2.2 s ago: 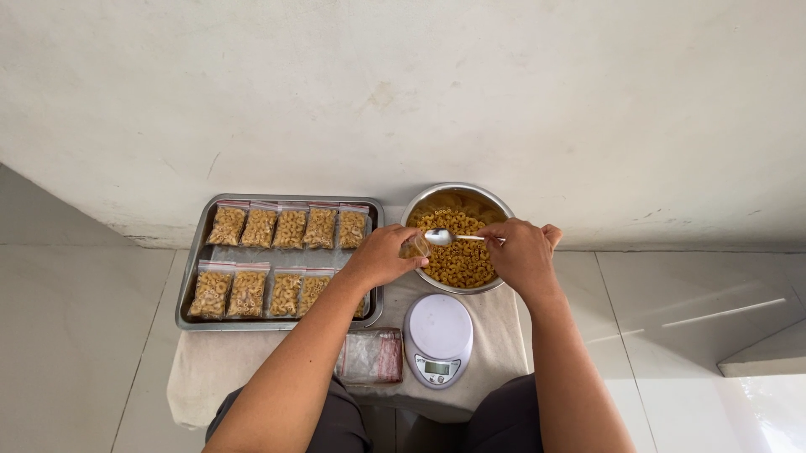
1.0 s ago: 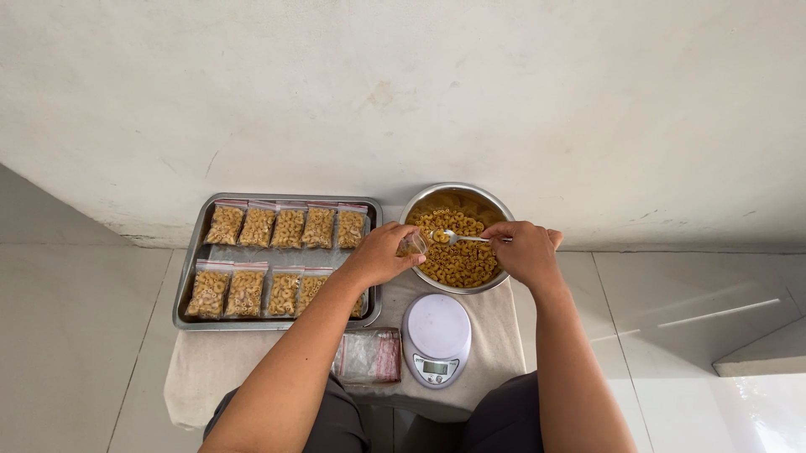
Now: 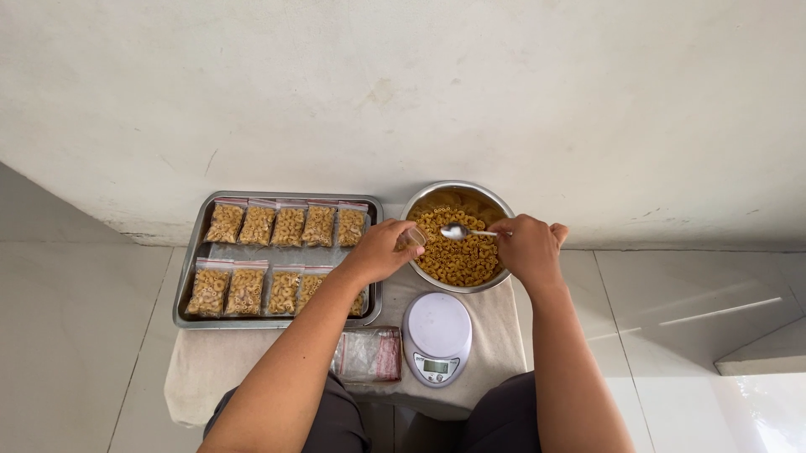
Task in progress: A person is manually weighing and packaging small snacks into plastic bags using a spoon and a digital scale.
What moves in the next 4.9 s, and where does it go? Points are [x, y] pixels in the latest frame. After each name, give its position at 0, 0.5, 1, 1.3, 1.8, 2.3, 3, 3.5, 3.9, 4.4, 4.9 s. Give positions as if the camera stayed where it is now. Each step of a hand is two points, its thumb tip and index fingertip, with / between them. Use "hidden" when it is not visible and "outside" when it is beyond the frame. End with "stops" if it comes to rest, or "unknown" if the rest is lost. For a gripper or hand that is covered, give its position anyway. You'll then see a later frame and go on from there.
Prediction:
metal spoon: [474, 233] [455, 255] [469, 240] [458, 235] [456, 235] [455, 230] [462, 258] [463, 246] [465, 241] [456, 240] [453, 237]
left hand: [423, 247]/[412, 225] [413, 235]/[405, 217] [419, 252]/[412, 227] [419, 255]/[412, 229] [419, 255]/[411, 229] [418, 254]/[410, 229] [404, 233]/[401, 217] [416, 257]/[408, 234] stops
right hand: [504, 239]/[490, 235] [477, 254]/[466, 256] [505, 247]/[494, 243] [492, 246]/[480, 241] [488, 244]/[475, 241] [487, 241]/[476, 235] [485, 256]/[475, 260] [492, 251]/[481, 248] [501, 248]/[490, 242] [490, 248]/[477, 243] [488, 245]/[474, 238]

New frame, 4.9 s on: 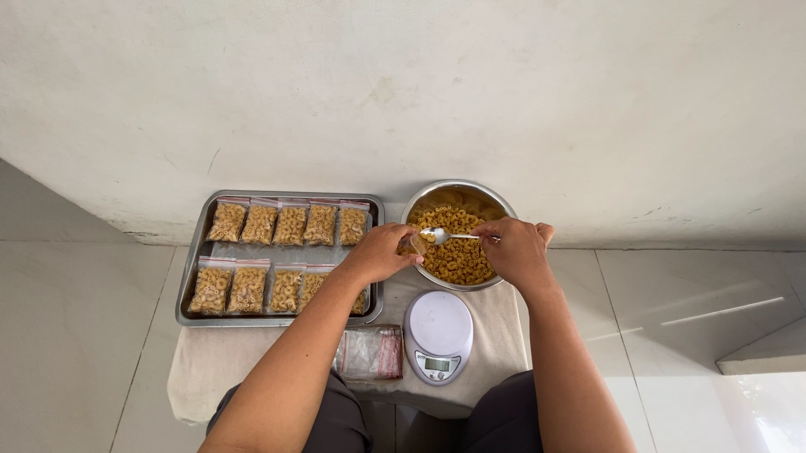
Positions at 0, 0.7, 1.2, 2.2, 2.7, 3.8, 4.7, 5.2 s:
metal spoon: [455, 235] [470, 227] [500, 273] [523, 313] [514, 311] [485, 308] [508, 245] [512, 277]
small clear zip bag: [411, 245] [405, 242] [438, 282] [434, 307] [434, 307] [443, 304] [434, 308] [437, 307]
left hand: [421, 258]/[413, 232] [411, 233]/[412, 218] [447, 286]/[440, 266] [422, 290]/[418, 263] [420, 291]/[414, 264] [429, 318]/[434, 289] [422, 299]/[419, 273] [431, 304]/[427, 277]
right hand: [489, 244]/[476, 237] [500, 239]/[488, 229] [532, 281]/[522, 275] [555, 316]/[542, 314] [544, 316]/[533, 313] [508, 316]/[498, 313] [539, 262]/[523, 252] [545, 291]/[532, 285]

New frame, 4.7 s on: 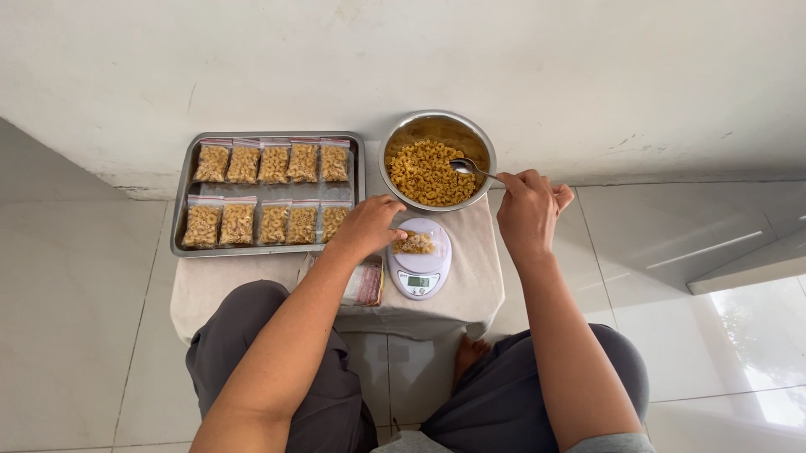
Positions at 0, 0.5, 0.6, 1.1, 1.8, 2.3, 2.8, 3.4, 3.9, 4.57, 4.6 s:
metal spoon: [484, 174] [490, 208] [491, 208] [492, 209] [489, 209] [492, 210] [487, 236] [485, 205] [467, 191] [473, 179] [473, 179]
left hand: [403, 235]/[400, 211] [413, 239]/[408, 215] [430, 251]/[421, 221] [437, 247]/[424, 223] [439, 248]/[426, 222] [440, 257]/[424, 220] [422, 218]/[400, 206] [422, 222]/[404, 214] [427, 233]/[421, 224] [418, 222]/[414, 217] [418, 222]/[414, 217]
right hand: [514, 188]/[498, 179] [521, 218]/[509, 214] [520, 219]/[509, 213] [519, 219]/[508, 213] [518, 221]/[507, 215] [520, 220]/[509, 215] [516, 242]/[505, 239] [514, 217]/[503, 209] [483, 191]/[477, 196] [438, 248]/[447, 247] [438, 249]/[445, 246]

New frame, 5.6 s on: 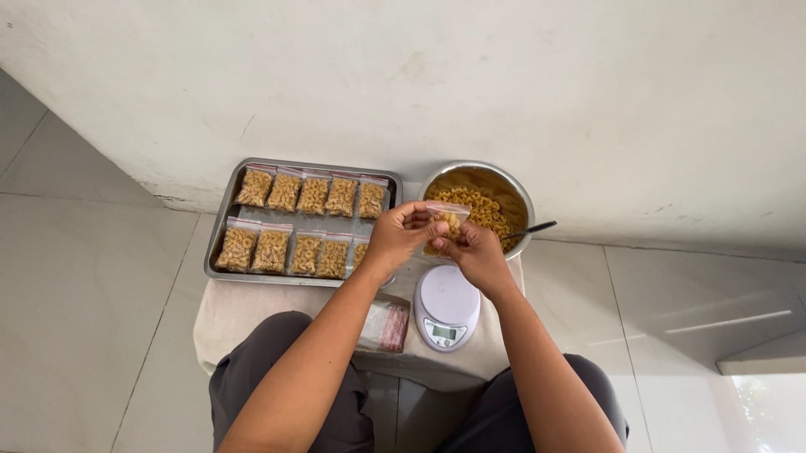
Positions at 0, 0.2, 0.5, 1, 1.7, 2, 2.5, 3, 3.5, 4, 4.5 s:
small clear zip bag: [443, 226] [440, 221] [437, 218] [435, 221] [438, 221] [439, 220] [439, 219] [438, 219] [440, 219] [417, 214] [370, 230]
left hand: [449, 228]/[440, 209] [446, 226]/[437, 208] [437, 213]/[435, 203] [434, 208]/[435, 205] [438, 208]/[439, 208] [439, 207]/[441, 209] [429, 204]/[439, 208] [424, 205]/[435, 208] [428, 205]/[438, 213] [418, 208]/[414, 211] [376, 233]/[369, 230]
right hand: [433, 242]/[435, 236] [429, 238]/[431, 228] [433, 228]/[433, 216] [448, 213]/[444, 207] [444, 208]/[438, 206] [444, 206]/[440, 204] [451, 206]/[445, 205] [456, 208]/[448, 207] [463, 205]/[448, 207] [415, 224]/[418, 224] [369, 246]/[380, 239]

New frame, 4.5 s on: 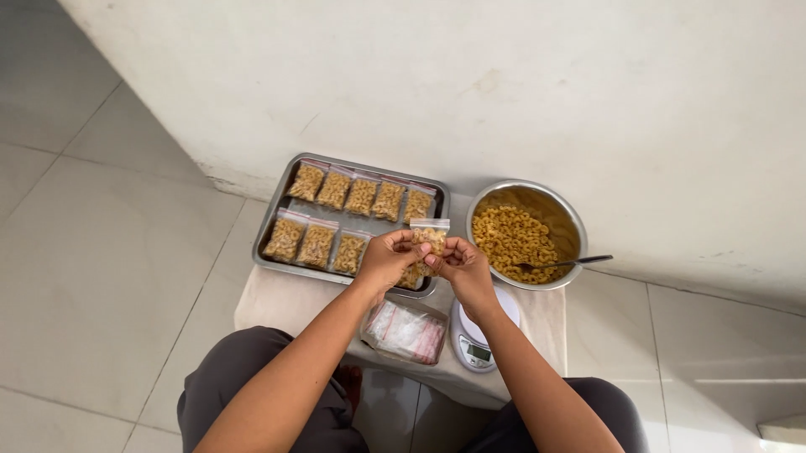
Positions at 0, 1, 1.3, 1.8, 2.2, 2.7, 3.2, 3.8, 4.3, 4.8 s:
small clear zip bag: [427, 242] [345, 250] [350, 252] [343, 243] [344, 255] stops
small clear zip bag: hidden hidden hidden hidden [398, 331] [411, 325] [503, 243] [491, 218] [489, 228] [486, 233]
left hand: [430, 244]/[422, 240] [331, 256]/[327, 238] [333, 250]/[332, 240] [341, 271]/[346, 268] [347, 257]/[352, 253] [396, 241]/[403, 232] [482, 241]/[478, 234] [490, 213]/[483, 216] [481, 232]/[475, 234] [494, 247]/[500, 214]
right hand: [422, 257]/[433, 251] [353, 234]/[359, 234] [360, 241]/[379, 227] [353, 263]/[353, 245] [404, 315]/[395, 310] [428, 320]/[419, 319] [522, 238]/[516, 239] [481, 232]/[489, 221] [505, 236]/[490, 230] [494, 243]/[497, 242]

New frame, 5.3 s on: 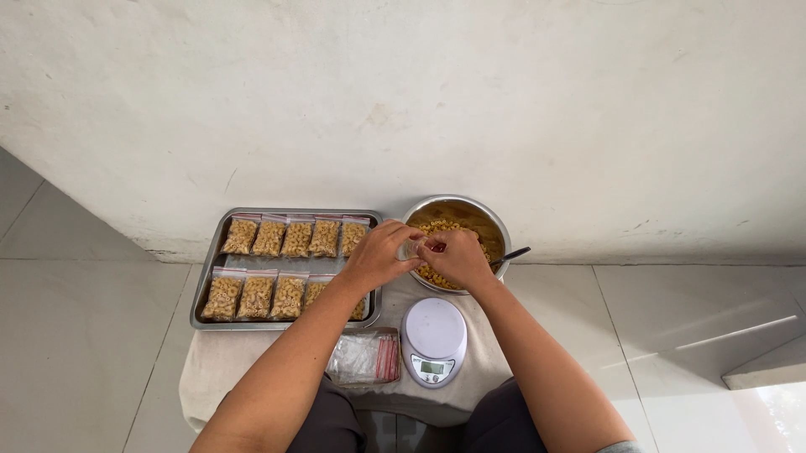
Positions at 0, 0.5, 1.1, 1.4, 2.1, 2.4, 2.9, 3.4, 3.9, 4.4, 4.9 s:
metal spoon: [496, 262] [482, 272] [474, 235] [454, 257] [464, 251] [453, 248] [449, 249] [448, 247] [454, 259] [457, 253] [450, 248]
small clear zip bag: [411, 250] [398, 239] [396, 235] [399, 239] [415, 257] stops
left hand: [418, 263]/[418, 238] [405, 252]/[398, 232] [406, 250]/[399, 224] [408, 253]/[402, 229] [425, 268]/[417, 246] stops
right hand: [419, 251]/[426, 253] [492, 265]/[492, 264] [491, 237]/[487, 240] [463, 258]/[454, 263] [484, 251]/[482, 253] [467, 248]/[465, 247] [464, 248]/[462, 250] [464, 248]/[460, 250] [467, 256]/[463, 263] [469, 253]/[470, 256] [464, 250]/[467, 250]

